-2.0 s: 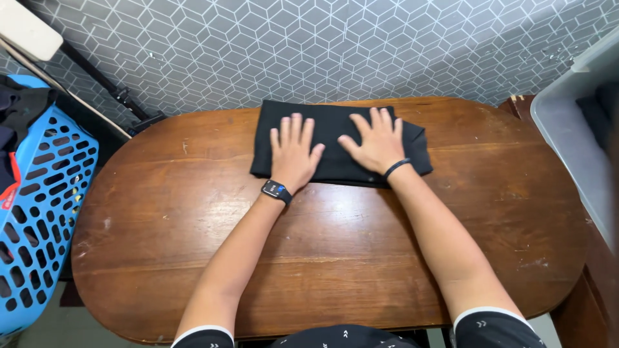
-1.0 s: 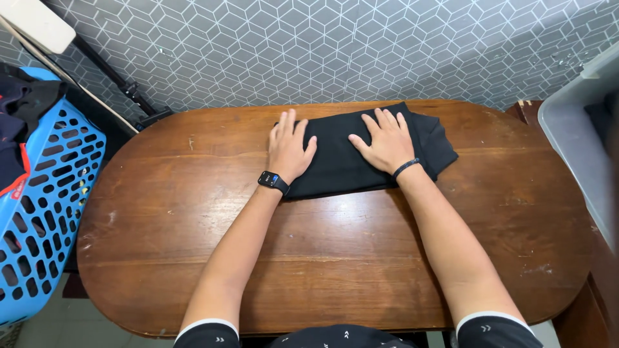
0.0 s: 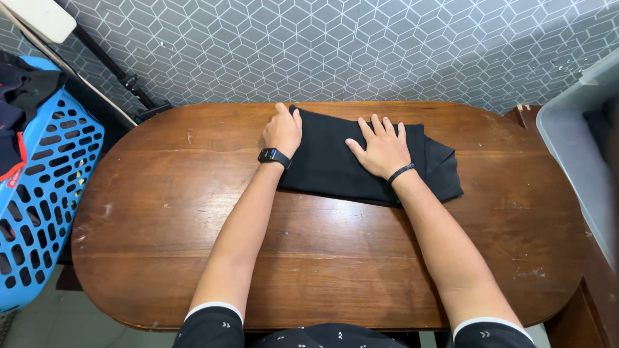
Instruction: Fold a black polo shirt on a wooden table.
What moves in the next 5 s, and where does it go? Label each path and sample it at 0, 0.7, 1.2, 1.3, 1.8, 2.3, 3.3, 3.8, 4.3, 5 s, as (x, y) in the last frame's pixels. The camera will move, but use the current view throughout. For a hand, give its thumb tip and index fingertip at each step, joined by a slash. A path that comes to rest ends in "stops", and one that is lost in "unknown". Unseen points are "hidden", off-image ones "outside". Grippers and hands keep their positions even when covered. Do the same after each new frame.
black polo shirt: (360, 159) (364, 157) (363, 159) (364, 158) (364, 157) (364, 157) (361, 158) (362, 157) (353, 153) (346, 153)
left hand: (296, 111)/(283, 113) (332, 185)/(324, 148) (325, 194)/(320, 156) (325, 194)/(320, 157) (325, 192)/(320, 155) (324, 193)/(318, 156) (351, 161)/(340, 127) (348, 161)/(340, 127) (338, 157)/(328, 120) (281, 136)/(264, 148)
right hand: (349, 142)/(362, 119) (325, 160)/(327, 135) (355, 139)/(364, 117) (367, 132)/(378, 115) (383, 115)/(368, 106) (359, 127)/(365, 108) (372, 128)/(389, 113) (381, 112)/(356, 127) (384, 109)/(357, 121) (392, 108)/(357, 116)

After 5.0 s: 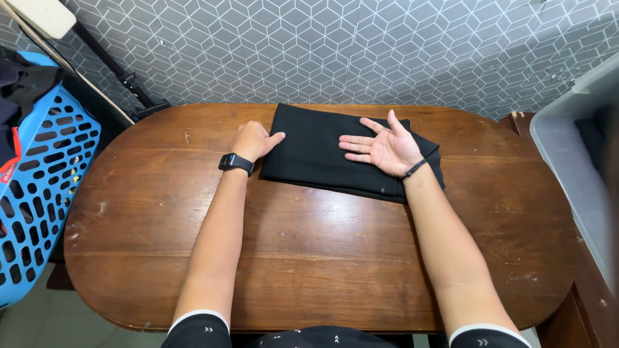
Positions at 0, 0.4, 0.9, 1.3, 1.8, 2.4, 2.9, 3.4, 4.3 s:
black polo shirt: (346, 154) (349, 153) (369, 155) (379, 149) (380, 148) (382, 148) (389, 147) (386, 152) (355, 180)
left hand: (282, 136)/(265, 147) (278, 127)/(275, 136) (344, 98)/(334, 108) (410, 126)/(396, 129) (399, 128)/(393, 128) (377, 131)/(370, 114) (395, 150)/(388, 123) (377, 139)/(369, 111) (349, 126)/(332, 110)
right hand: (392, 110)/(358, 117) (396, 109)/(356, 120) (399, 109)/(356, 122) (403, 115)/(380, 117) (416, 108)/(391, 123) (396, 121)/(394, 126) (416, 118)/(417, 125) (417, 124)/(427, 120) (371, 144)/(397, 135)

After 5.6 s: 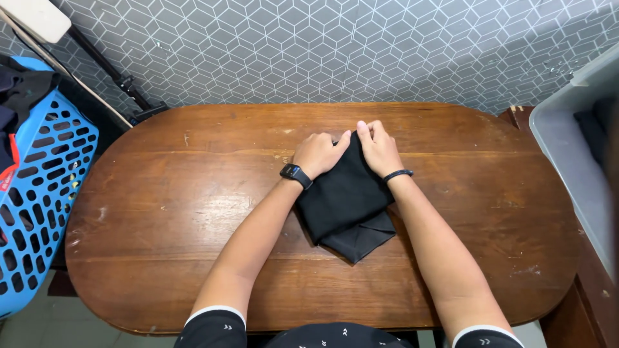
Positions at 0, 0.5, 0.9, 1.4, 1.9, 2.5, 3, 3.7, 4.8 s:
black polo shirt: (346, 196) (346, 192) (348, 189) (351, 178) (355, 154) (348, 152) stops
left hand: (347, 134)/(333, 152) (348, 136)/(331, 146) (346, 138)/(330, 147) (337, 129)/(325, 137) (354, 178)/(358, 139) (332, 172)/(338, 147) (340, 175)/(339, 156) (342, 177)/(337, 155) (341, 136)/(327, 126)
right hand: (360, 125)/(365, 134) (359, 126)/(366, 138) (365, 123)/(371, 137) (382, 117)/(386, 133) (382, 125)/(391, 111) (363, 180)/(349, 152) (358, 163)/(354, 157) (360, 167)/(352, 148) (360, 150)/(368, 121)

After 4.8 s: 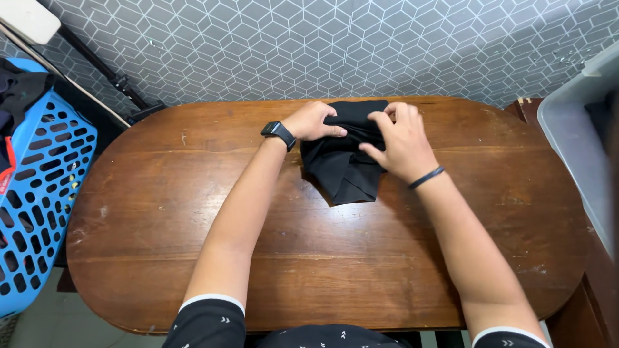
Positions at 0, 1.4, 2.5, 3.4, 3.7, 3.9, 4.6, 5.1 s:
left hand: (343, 134)/(329, 125) (347, 134)/(339, 119) (344, 164)/(343, 149) (344, 131)/(332, 124) (345, 131)/(334, 125) (351, 130)/(334, 129) (353, 123)/(333, 125) (352, 119)/(338, 133)
right hand: (362, 149)/(370, 119) (343, 211)/(338, 190) (360, 199)/(349, 185) (336, 173)/(340, 151) (329, 182)/(334, 148) (328, 185)/(333, 153) (338, 175)/(342, 166) (352, 169)/(354, 144)

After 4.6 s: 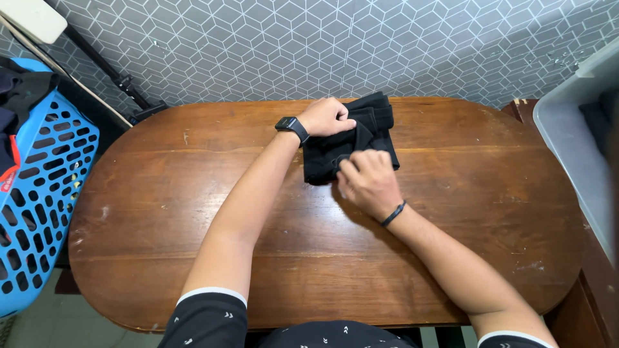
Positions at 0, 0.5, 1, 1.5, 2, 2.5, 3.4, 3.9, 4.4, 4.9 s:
black polo shirt: (351, 140) (348, 141) (349, 142) (349, 143) (350, 144) (353, 139) (353, 135) (350, 134) (350, 132) (349, 127)
left hand: (353, 124)/(333, 126) (352, 120)/(338, 134) (354, 133)/(334, 135) (342, 137)/(334, 134) (364, 141)/(338, 138) (355, 129)/(355, 127) (345, 140)/(341, 134) (318, 148)/(318, 147) (324, 165)/(320, 159) (336, 161)/(333, 145)
right hand: (339, 174)/(343, 165) (353, 169)/(354, 144) (352, 170)/(358, 161) (352, 162)/(349, 158) (332, 184)/(329, 158) (340, 177)/(334, 159) (343, 175)/(332, 159) (348, 174)/(331, 156) (348, 171)/(343, 162) (355, 157)/(366, 155)

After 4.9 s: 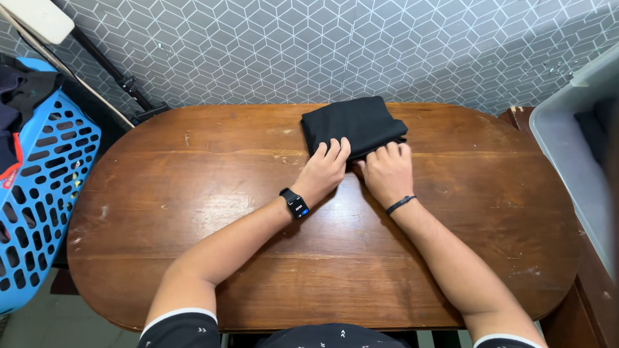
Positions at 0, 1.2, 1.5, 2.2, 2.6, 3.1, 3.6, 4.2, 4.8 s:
black polo shirt: (353, 130) (353, 135) (356, 145) (348, 167) (348, 169) (345, 170) (339, 215) (332, 206) (336, 193)
left hand: (340, 164)/(337, 148) (363, 169)/(369, 147) (374, 194)/(376, 177) (328, 133)/(333, 135) (326, 133)/(332, 136) (322, 132)/(328, 132) (358, 177)/(361, 143) (327, 155)/(326, 151) (310, 150)/(311, 153)
right hand: (358, 161)/(370, 158) (391, 141)/(373, 139) (380, 140)/(379, 143) (378, 141)/(363, 132) (381, 138)/(362, 138) (380, 138)/(369, 129) (349, 180)/(345, 148) (363, 198)/(357, 176) (363, 158)/(361, 154)

